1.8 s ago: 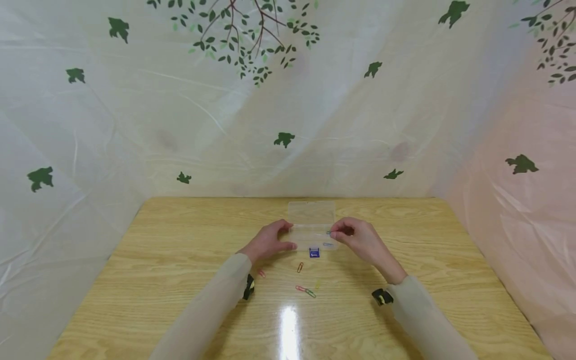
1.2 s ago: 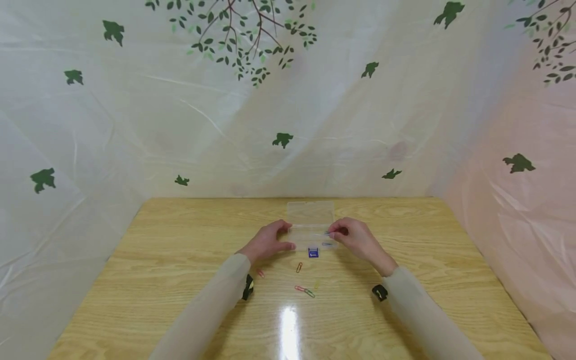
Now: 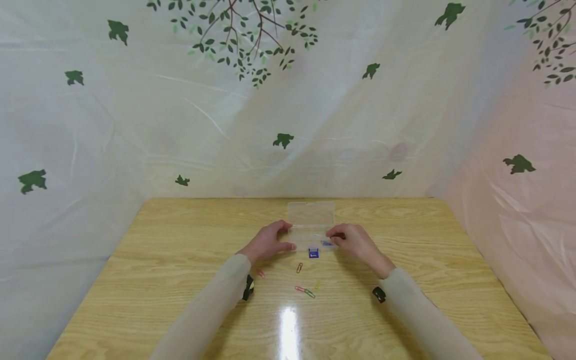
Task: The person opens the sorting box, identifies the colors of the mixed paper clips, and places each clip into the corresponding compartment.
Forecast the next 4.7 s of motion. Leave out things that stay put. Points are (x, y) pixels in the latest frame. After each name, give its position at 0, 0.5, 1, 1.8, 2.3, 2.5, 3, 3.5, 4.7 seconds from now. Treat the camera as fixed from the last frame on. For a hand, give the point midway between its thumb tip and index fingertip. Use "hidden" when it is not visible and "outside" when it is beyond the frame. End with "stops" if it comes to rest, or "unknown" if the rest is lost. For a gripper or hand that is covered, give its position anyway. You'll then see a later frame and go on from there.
left hand: (295, 237) (295, 237) (295, 236) (283, 232) (268, 237) (265, 244) (260, 253) (257, 260) (253, 259)

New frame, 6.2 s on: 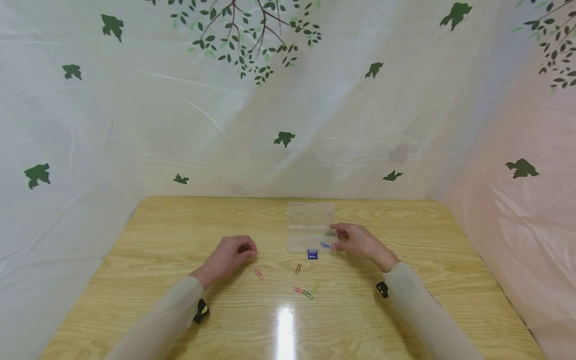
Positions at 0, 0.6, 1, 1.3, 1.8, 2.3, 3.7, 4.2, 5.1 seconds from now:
orange paper clip: (257, 252) (285, 250) (298, 239) (304, 234) (310, 229) (309, 231) (302, 234) stops
left hand: (258, 255) (284, 249) (298, 240) (305, 235) (311, 228) (310, 231) (297, 232) (285, 248) (270, 273)

